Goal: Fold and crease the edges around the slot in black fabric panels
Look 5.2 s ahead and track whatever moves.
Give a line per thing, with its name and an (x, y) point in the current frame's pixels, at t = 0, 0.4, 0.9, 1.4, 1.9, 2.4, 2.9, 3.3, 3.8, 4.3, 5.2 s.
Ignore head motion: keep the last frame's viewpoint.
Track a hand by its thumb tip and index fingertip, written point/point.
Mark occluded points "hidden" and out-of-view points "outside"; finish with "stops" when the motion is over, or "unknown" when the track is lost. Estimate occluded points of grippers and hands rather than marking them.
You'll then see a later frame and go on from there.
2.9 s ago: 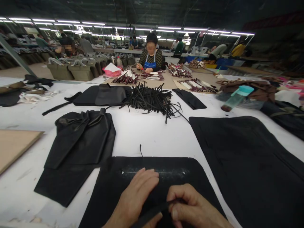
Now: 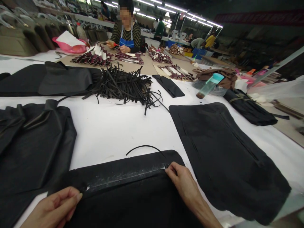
thin black strip: (126, 183) (127, 182) (126, 183) (125, 183) (129, 183) (133, 182) (131, 182) (132, 182) (131, 181) stops
thin black strip: (151, 147) (152, 146) (152, 147) (151, 146) (156, 147) (158, 146) (157, 147) (154, 146) (153, 146) (153, 146) (149, 146)
left hand: (83, 191)/(73, 212) (87, 191)/(75, 209) (84, 193)/(74, 208) (85, 193)/(74, 209) (81, 192)/(76, 205) (80, 193)/(76, 203) (78, 196)/(79, 198) (83, 212)/(100, 192) (97, 207)/(113, 186) (110, 203)/(130, 181) (137, 189)/(155, 175)

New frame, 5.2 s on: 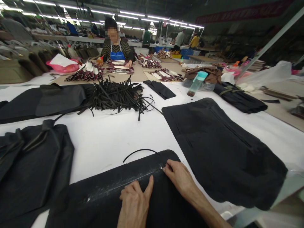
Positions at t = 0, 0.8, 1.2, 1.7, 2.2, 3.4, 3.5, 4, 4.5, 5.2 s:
thin black strip: (146, 149) (145, 179) (145, 182) (145, 182) (145, 182) (144, 205) (140, 191) (137, 174) (135, 175) (132, 177)
left hand: (136, 194)/(152, 177) (145, 187)/(154, 171) (146, 194)/(153, 174) (122, 213)/(125, 193) (79, 227)/(95, 206) (116, 212)/outside (103, 207)/(106, 216) (85, 192)/(83, 201) (83, 195)/(82, 202) (83, 196)/(83, 200)
right hand: (167, 167)/(168, 174) (163, 186)/(153, 177) (169, 188)/(156, 179) (168, 189)/(154, 181) (170, 188)/(153, 180) (160, 195)/(166, 206) (165, 181)/(169, 191) (162, 164)/(167, 170) (160, 163)/(166, 170) (160, 163)/(166, 168)

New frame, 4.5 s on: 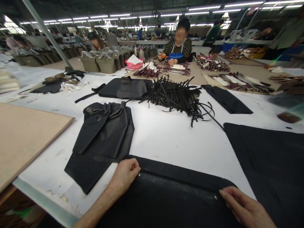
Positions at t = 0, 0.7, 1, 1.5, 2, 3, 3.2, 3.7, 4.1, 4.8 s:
left hand: (138, 168)/(137, 173) (137, 169)/(137, 172) (136, 173)/(147, 170) unknown
right hand: (219, 191)/(222, 203) (218, 190)/(226, 202) (222, 191)/(227, 203) (222, 192)/(227, 201) (225, 193)/(229, 198) (200, 203)/(185, 183) (202, 204)/(187, 185) unknown

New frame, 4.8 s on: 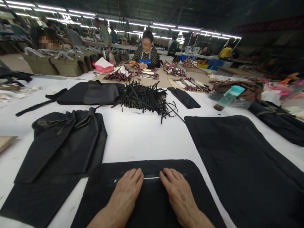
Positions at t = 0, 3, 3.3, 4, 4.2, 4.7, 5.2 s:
black fabric panel with slot: (150, 195) (150, 195) (150, 195) (150, 195) (145, 196) (147, 198) (148, 203)
right hand: (172, 182)/(160, 174) (181, 196)/(169, 189) (179, 195)/(167, 189) (157, 166)/(153, 159) (154, 165)/(154, 163) (161, 157)/(161, 161) (167, 163)/(163, 163)

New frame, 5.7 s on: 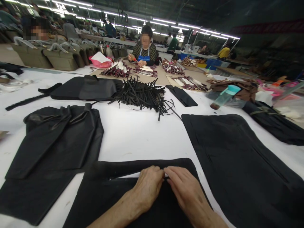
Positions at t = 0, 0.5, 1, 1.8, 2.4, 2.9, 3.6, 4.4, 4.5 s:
left hand: (160, 178)/(164, 182) (125, 183)/(127, 189) (112, 181)/(116, 186) (114, 182)/(118, 187) (129, 179)/(135, 180) (130, 181)/(134, 185) (132, 192)/(140, 181) (134, 192)/(142, 178) (132, 191)/(141, 177)
right hand: (175, 177)/(165, 168) (170, 178)/(169, 185) (172, 178)/(172, 181) (148, 182)/(144, 181) (144, 177)/(142, 181) (144, 180)/(142, 182) (151, 184)/(147, 182) (165, 183)/(160, 179) (165, 179)/(160, 176)

